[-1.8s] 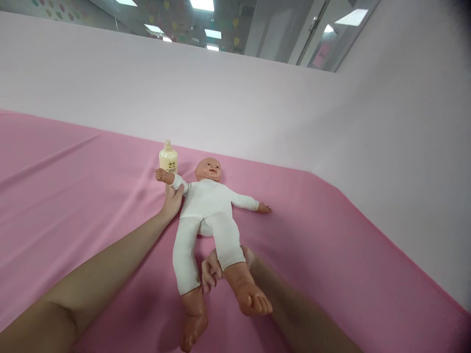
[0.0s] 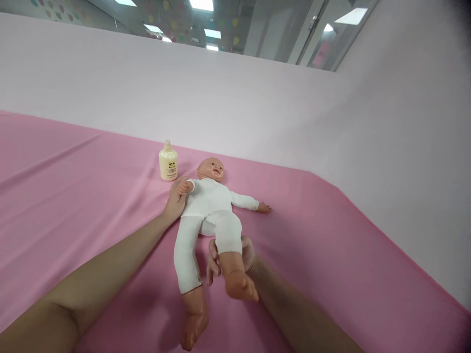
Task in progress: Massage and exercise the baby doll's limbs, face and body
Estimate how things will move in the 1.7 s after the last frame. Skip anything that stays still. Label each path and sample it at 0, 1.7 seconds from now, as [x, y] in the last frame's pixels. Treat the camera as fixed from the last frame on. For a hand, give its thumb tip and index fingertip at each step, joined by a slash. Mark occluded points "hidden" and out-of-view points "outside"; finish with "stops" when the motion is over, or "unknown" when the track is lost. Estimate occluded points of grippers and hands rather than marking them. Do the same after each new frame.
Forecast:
right hand: [234, 237]/[216, 258] [249, 247]/[218, 258]

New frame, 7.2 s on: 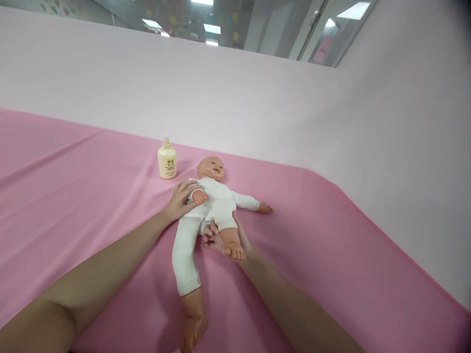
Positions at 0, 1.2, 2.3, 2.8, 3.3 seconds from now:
left hand: [201, 201]/[201, 188] [188, 185]/[183, 180] [194, 191]/[189, 182] [176, 178]/[169, 174] [189, 190]/[186, 183]
right hand: [234, 209]/[220, 234] [239, 238]/[215, 262] [229, 222]/[212, 248] unknown

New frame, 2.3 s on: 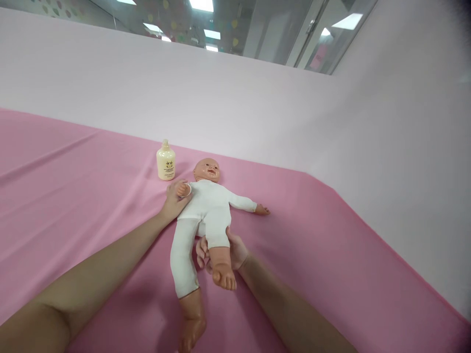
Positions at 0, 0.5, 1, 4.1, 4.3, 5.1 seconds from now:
left hand: [192, 193]/[187, 184] [174, 180]/[167, 175] [187, 192]/[184, 185] [189, 195]/[195, 189] [189, 193]/[193, 185] [185, 186]/[188, 180]

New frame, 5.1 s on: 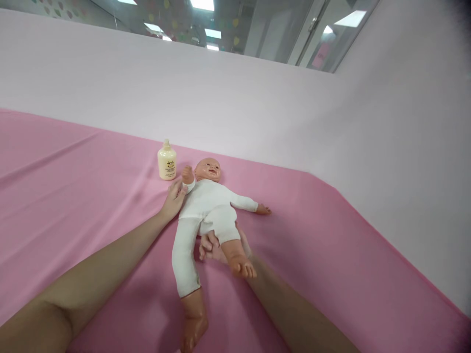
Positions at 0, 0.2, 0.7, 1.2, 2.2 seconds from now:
left hand: [186, 186]/[189, 180] [196, 196]/[197, 185] [190, 200]/[200, 189] [189, 200]/[200, 190] [186, 188]/[191, 181]
right hand: [236, 219]/[220, 247] [236, 212]/[221, 236] [236, 212]/[222, 234] [236, 211]/[222, 234] [233, 223]/[216, 251]

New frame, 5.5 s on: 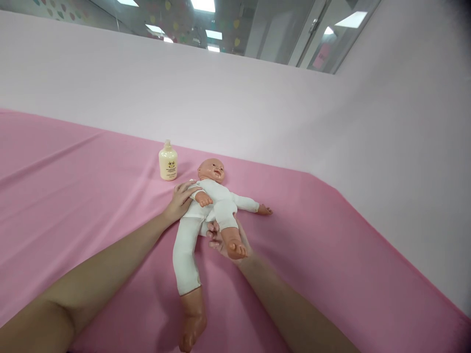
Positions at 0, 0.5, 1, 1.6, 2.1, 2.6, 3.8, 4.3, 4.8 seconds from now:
left hand: [193, 195]/[201, 189] [186, 186]/[187, 181] [182, 186]/[176, 179] [191, 196]/[199, 190] [181, 185]/[177, 179] [182, 185]/[180, 178] [174, 184]/[173, 180] [168, 187]/[179, 188] [193, 215]/[195, 235]

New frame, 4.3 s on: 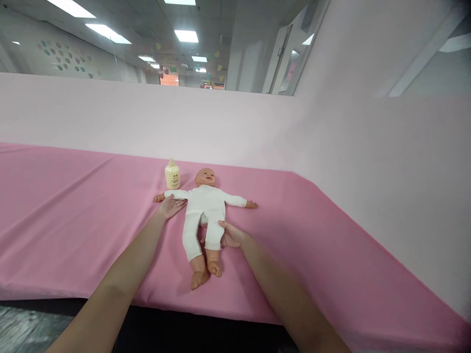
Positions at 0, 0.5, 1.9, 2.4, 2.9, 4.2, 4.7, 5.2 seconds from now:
left hand: [175, 194]/[183, 194] [196, 211]/[199, 226] unknown
right hand: [220, 219]/[200, 235] [219, 230]/[208, 226] [249, 199]/[251, 198] [247, 197]/[244, 196] [244, 194]/[245, 191] [230, 196]/[235, 189] [219, 203]/[221, 192] [231, 195]/[238, 185]

